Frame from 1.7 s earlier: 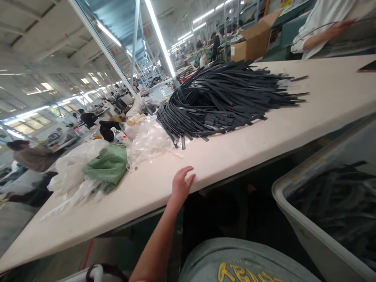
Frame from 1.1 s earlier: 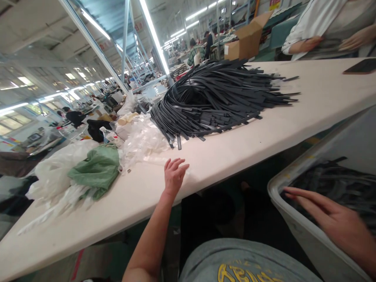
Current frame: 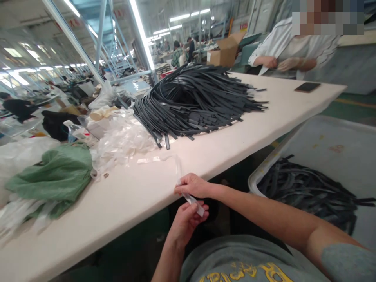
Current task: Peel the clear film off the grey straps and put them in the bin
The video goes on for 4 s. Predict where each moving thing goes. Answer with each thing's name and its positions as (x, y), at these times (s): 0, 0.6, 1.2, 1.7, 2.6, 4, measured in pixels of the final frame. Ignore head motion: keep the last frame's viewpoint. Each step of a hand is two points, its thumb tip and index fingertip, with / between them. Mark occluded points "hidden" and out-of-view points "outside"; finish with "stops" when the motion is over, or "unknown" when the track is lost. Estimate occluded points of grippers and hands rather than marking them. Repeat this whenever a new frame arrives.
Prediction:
clear plastic film sleeve: (178, 167) (168, 159) (177, 165) (199, 160) (212, 160) (218, 187)
grey strap: hidden hidden (225, 176) (273, 239) (252, 211) (257, 223)
left hand: (198, 202)/(203, 203) (170, 178)/(170, 179) (198, 176)/(201, 176) (221, 181)/(223, 184) (220, 185)/(224, 186) (238, 207)/(239, 205)
right hand: (176, 191)/(178, 195) (192, 135)/(192, 132) (228, 178)/(227, 181) (274, 248)/(272, 255) (249, 210)/(249, 220) (263, 233)/(265, 244)

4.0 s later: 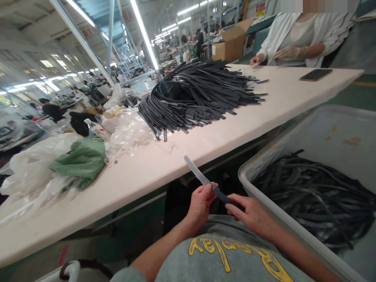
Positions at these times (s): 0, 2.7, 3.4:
clear plastic film sleeve: (193, 168) (221, 219) (242, 203)
grey strap: (226, 199) (231, 222) (242, 204)
left hand: (211, 185)/(215, 186) (212, 170)/(213, 164) (241, 174)/(242, 163)

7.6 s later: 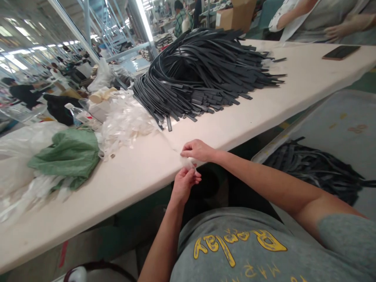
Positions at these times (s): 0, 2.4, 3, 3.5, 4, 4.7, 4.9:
clear plastic film sleeve: (172, 146) hidden (167, 149) (170, 153) (172, 155) (176, 150) (176, 149)
small bunch of grey straps: hidden (216, 108) (233, 114) (240, 107) (251, 103) stops
grey strap: hidden hidden hidden hidden (233, 114) (243, 190) (243, 191)
right hand: (181, 154)/(183, 157) (212, 107)/(208, 108) (264, 89)/(262, 90) (211, 126)/(206, 126) (197, 135)/(196, 137) (240, 190)/(235, 190) (239, 190)/(235, 192)

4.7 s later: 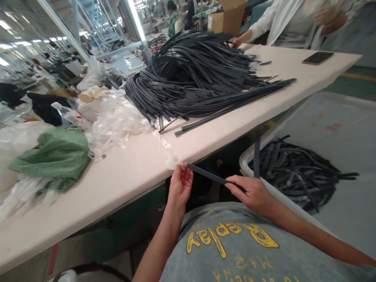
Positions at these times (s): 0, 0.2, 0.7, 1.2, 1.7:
grey strap: (230, 184) (230, 186) (234, 190) (234, 193) (247, 197)
left hand: (178, 164)/(181, 165) (181, 165)/(184, 167) (184, 167)/(188, 167) (186, 169)/(189, 169) (197, 171)/(199, 172)
right hand: (227, 184)/(223, 185) (226, 185)/(223, 186) (230, 190)/(227, 192) (230, 193)/(227, 195) (246, 199)/(234, 183)

